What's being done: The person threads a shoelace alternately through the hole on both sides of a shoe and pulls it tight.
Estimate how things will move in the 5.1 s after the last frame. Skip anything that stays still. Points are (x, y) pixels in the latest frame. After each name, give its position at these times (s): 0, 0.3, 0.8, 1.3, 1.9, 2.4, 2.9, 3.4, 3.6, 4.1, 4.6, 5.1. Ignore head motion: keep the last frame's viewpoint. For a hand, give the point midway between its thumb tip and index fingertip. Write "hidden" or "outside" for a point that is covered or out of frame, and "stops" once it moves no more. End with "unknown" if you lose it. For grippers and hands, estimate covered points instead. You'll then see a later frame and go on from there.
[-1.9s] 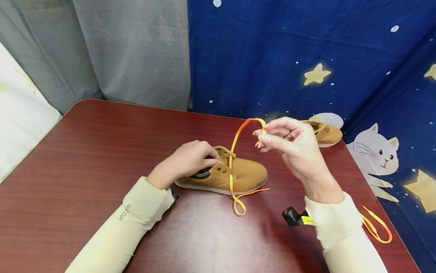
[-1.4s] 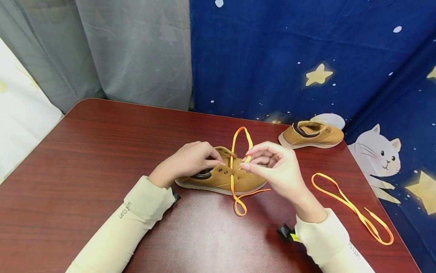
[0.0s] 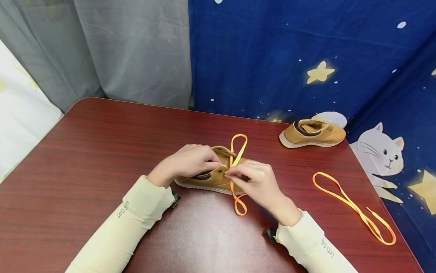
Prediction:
orange-yellow shoelace: (234, 162) (235, 164) (231, 169) (233, 173) (232, 170) (232, 170) (232, 170) (232, 171) (233, 170) (232, 168) stops
left hand: (213, 171) (214, 170) (220, 167) (217, 165) (217, 155) (222, 163) (213, 146) (206, 134) (203, 129) (197, 121) (186, 108) (189, 111)
right hand: (224, 176) (223, 177) (223, 172) (238, 171) (228, 173) (230, 173) (231, 173) (230, 173) (231, 173) stops

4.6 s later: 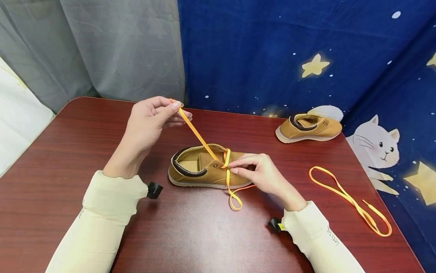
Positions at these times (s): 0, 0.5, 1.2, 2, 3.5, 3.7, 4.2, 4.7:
left hand: (178, 106) (182, 109) (185, 121) (188, 129) (189, 140) (189, 141) (187, 144) (210, 141)
right hand: (226, 170) (229, 169) (256, 185) (260, 190) (260, 172) (260, 171) (258, 172) (256, 166)

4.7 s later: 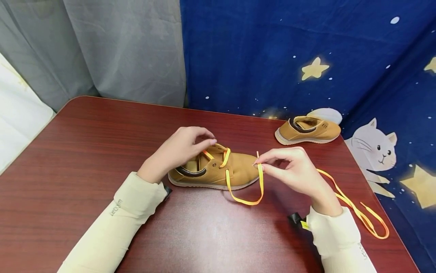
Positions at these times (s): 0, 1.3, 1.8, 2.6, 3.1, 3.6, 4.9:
orange-yellow shoelace: (228, 173) (227, 167) (226, 160) (228, 157) (228, 157) (228, 157) (222, 154)
left hand: (210, 141) (211, 147) (211, 146) (211, 146) (213, 158) (209, 157) (170, 163)
right hand: (256, 167) (222, 132) (217, 138) (216, 145) (217, 145) (218, 148) (220, 150)

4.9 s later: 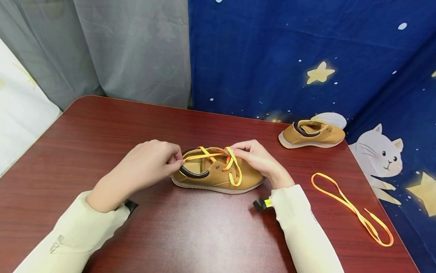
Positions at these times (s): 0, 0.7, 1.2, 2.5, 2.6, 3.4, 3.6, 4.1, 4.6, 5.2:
orange-yellow shoelace: (227, 157) (219, 156) (216, 157) (212, 159) (212, 160) (213, 161) (214, 161) (214, 160) (215, 158) (216, 152)
left hand: (174, 165) (156, 177) (148, 184) (137, 199) (142, 199) (176, 191) (178, 193) (194, 174) (210, 150) (214, 149)
right hand: (224, 152) (223, 152) (223, 153) (223, 151) (223, 152) (222, 150) (222, 150) (224, 143) (221, 154) (217, 164)

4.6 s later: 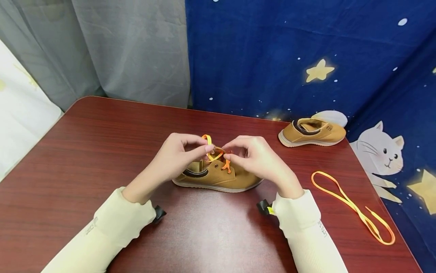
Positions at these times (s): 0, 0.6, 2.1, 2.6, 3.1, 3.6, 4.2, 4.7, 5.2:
orange-yellow shoelace: (214, 157) (215, 152) (218, 158) (220, 159) (219, 158) (219, 158) (220, 162) (217, 167) (217, 169)
left hand: (209, 150) (212, 148) (211, 161) (211, 167) stops
right hand: (220, 153) (215, 163) (216, 166) (218, 174) (215, 177) (216, 179) (217, 196) (216, 212) (218, 226)

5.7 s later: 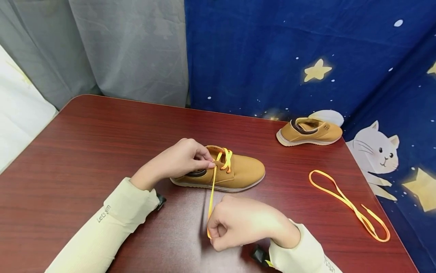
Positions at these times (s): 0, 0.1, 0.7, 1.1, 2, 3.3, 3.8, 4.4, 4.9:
left hand: (209, 168) (209, 168) (209, 167) (209, 167) (195, 141) (198, 145) (191, 126) (197, 130) (206, 155)
right hand: (216, 243) (216, 244) (215, 235) (214, 232) (209, 192) (214, 145) stops

